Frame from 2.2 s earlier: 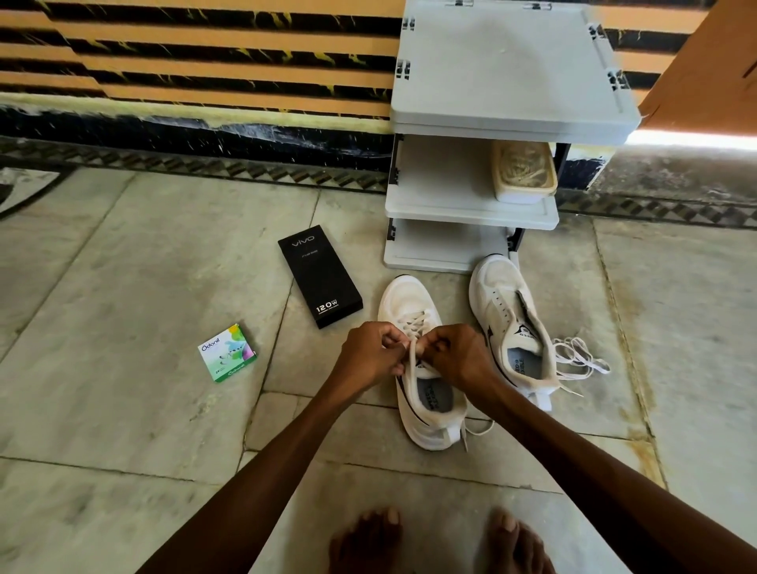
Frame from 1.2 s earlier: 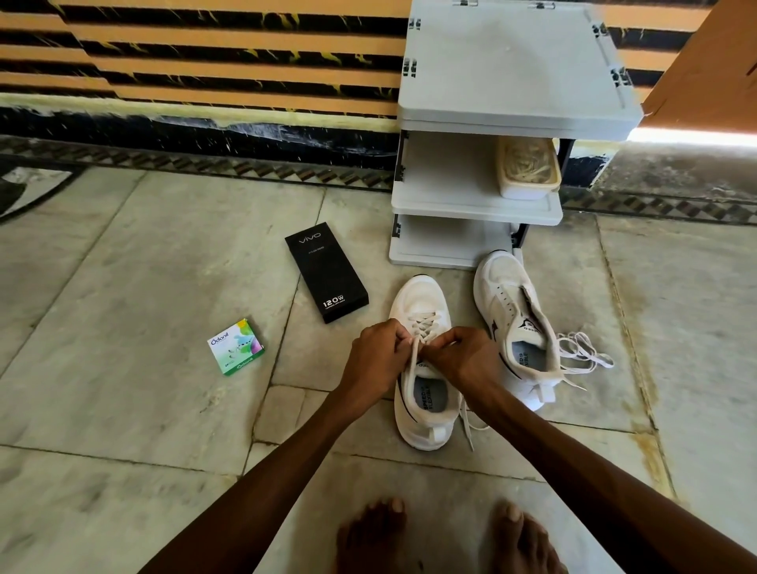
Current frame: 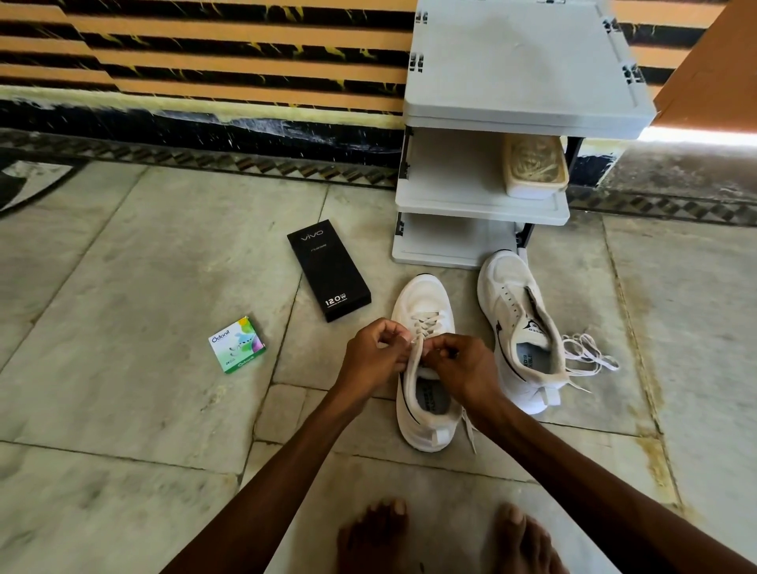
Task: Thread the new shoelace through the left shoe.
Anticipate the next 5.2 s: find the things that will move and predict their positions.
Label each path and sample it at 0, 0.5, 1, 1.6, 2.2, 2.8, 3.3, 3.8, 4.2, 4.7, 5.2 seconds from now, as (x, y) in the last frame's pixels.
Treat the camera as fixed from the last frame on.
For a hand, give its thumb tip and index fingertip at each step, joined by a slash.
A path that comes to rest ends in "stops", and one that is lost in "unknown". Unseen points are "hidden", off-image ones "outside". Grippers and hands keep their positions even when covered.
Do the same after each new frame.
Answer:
left hand: (406, 332)/(407, 333) (411, 340)/(409, 342) (411, 343)/(414, 345) (410, 337)/(410, 338) (415, 342)/(417, 335) (388, 319)/(389, 314) (391, 324)/(395, 318) (409, 344)/(404, 336) (407, 320)/(418, 336) (372, 228)/(382, 227) (414, 346)/(395, 363)
right hand: (425, 350)/(418, 351) (423, 349)/(419, 349) (423, 348)/(419, 350) (421, 350)/(420, 350) (423, 348)/(420, 348) (417, 366)/(439, 336) (419, 367)/(455, 327) (425, 371)/(469, 326) (422, 371)/(470, 324) (423, 371)/(482, 319) (424, 368)/(484, 319)

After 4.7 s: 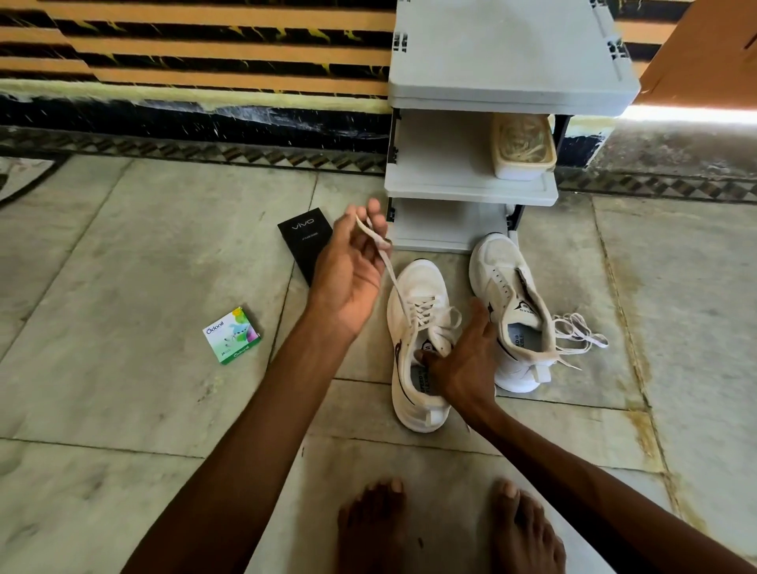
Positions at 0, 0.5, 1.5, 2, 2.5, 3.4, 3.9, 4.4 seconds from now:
white shoelace: (407, 310) (421, 321) (397, 313) (401, 317) (421, 316) (443, 335) (439, 328) (430, 324)
left hand: (360, 212)/(370, 211) (407, 330)/(389, 347) (392, 291)/(395, 292) (402, 295)/(401, 305) (414, 299)/(420, 301) (435, 323)/(433, 323) (436, 333)/(430, 325) (439, 346)/(441, 331)
right hand: (416, 354)/(474, 301) (417, 351)/(476, 301) (421, 319)/(418, 317) (408, 310)/(408, 314) (418, 304)/(418, 306) (448, 337)/(448, 341) (452, 339)/(442, 343) (447, 340)/(439, 337)

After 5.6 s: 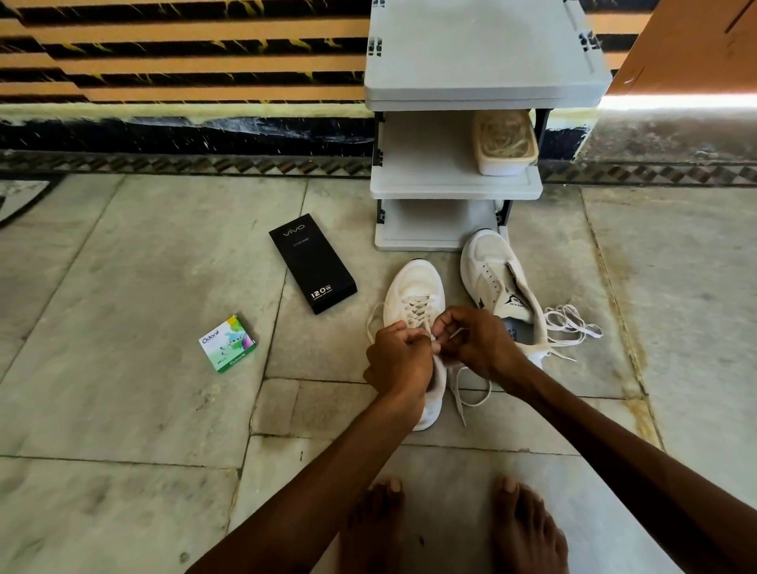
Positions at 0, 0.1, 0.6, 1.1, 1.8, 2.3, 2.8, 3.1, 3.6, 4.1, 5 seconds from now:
white shoelace: (420, 320) (420, 319) (421, 320) (426, 312) (421, 305) (416, 312) (453, 292) (437, 324) (438, 329) (434, 321) (441, 318)
left hand: (428, 336)/(432, 332) (422, 330)/(422, 328) (423, 332)/(425, 326) (441, 356)/(428, 323) (415, 304)/(419, 271) (417, 341)/(385, 285) (407, 339)/(406, 308) (411, 337)/(412, 313) (410, 337)/(417, 316) (424, 328)/(423, 306) (417, 276)/(408, 255)
right hand: (435, 350)/(440, 339) (437, 346)/(438, 339) (441, 337)/(435, 338) (467, 308)/(463, 304) (430, 322)/(443, 323) (429, 313)/(451, 339) (500, 177)/(537, 217) (453, 353)/(483, 349) (452, 314)/(455, 304) (440, 305)/(425, 305) (440, 331)/(440, 322)

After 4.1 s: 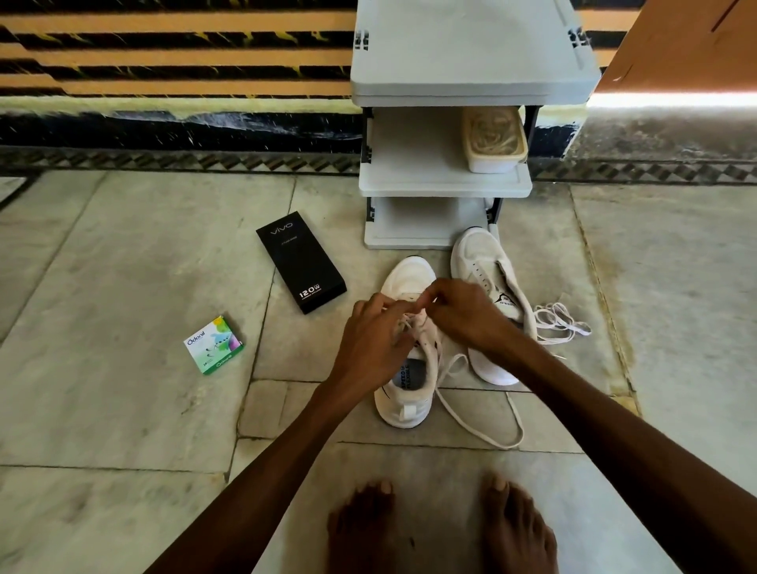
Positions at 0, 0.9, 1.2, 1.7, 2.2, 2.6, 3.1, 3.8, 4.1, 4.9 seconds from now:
white shoelace: (423, 321) (430, 317) (431, 315) (415, 321) (409, 321) (398, 318) (405, 309) (400, 312) (402, 314) (404, 322)
left hand: (414, 328)/(413, 305) (406, 276)/(397, 253) (415, 318)/(417, 314) (408, 310)/(402, 276) (401, 331)/(393, 327) (389, 332)/(390, 326) (385, 328)/(394, 325) (388, 327)/(395, 325) (386, 326)/(388, 327) (377, 308)/(385, 313)
right hand: (430, 304)/(415, 304) (430, 331)/(430, 322) (429, 311)/(433, 304) (409, 320)/(414, 317) (410, 330)/(410, 329) (399, 321)/(406, 329) (401, 330)/(408, 336) (395, 325)/(404, 332) (395, 338)/(411, 330) (410, 359)/(454, 329)

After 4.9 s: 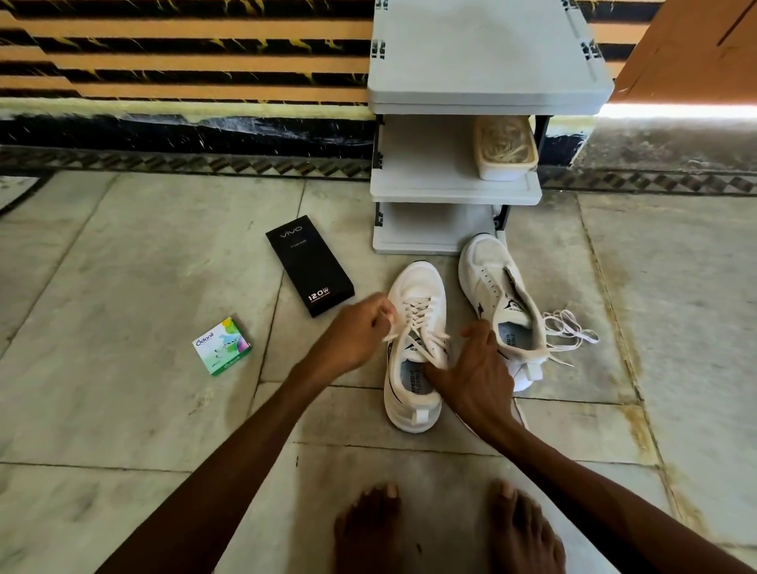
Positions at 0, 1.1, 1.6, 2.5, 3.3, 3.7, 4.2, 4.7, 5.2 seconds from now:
white shoelace: (414, 325) (401, 303) (419, 321) (424, 326) (431, 328) (444, 321) (430, 333) (429, 340) (437, 354)
left hand: (387, 312)/(396, 316) (351, 215)/(366, 227) (409, 325)/(413, 336) (431, 343)/(417, 337) (439, 346)/(433, 342) (421, 344)/(417, 334) (405, 315)/(405, 296) (408, 339)/(402, 321) (404, 339)/(408, 324)
right hand: (420, 363)/(463, 334) (421, 361)/(454, 335) (436, 350)/(442, 350) (440, 354)/(442, 347) (451, 326)/(455, 327) (473, 252)/(484, 262) (439, 346)/(451, 361) (454, 356)/(475, 374) (491, 427)/(491, 420)

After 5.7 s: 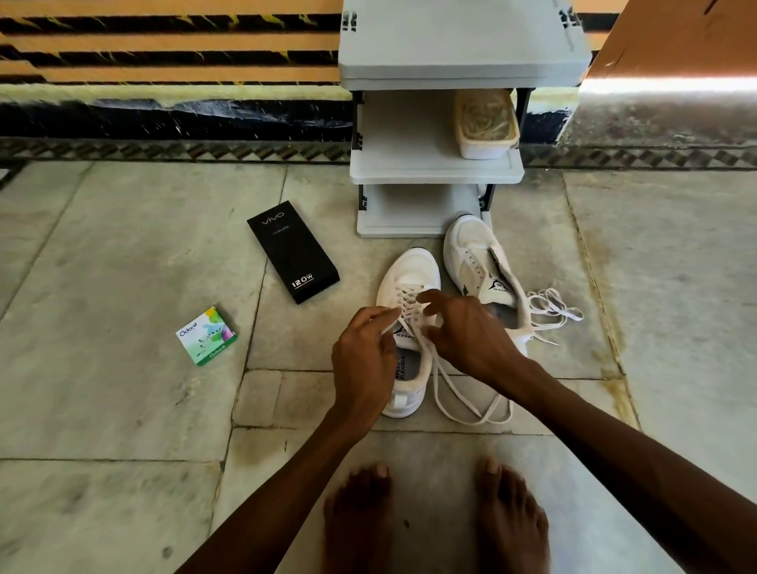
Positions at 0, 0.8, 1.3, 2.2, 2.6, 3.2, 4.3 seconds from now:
white shoelace: (420, 330) (426, 286) (422, 309) (406, 313) (403, 315) (402, 303) (401, 296)
left hand: (390, 331)/(393, 308) (401, 264)/(409, 261) (404, 290)/(412, 288) (399, 315)/(405, 328) (392, 325)/(384, 322) (398, 325)/(392, 322) (384, 320)/(390, 323)
right hand: (426, 328)/(419, 296) (447, 315)/(443, 308) (434, 289)/(436, 286) (405, 326)/(406, 325) (412, 336)/(417, 336) (413, 328)/(403, 321) (408, 325)/(408, 320)

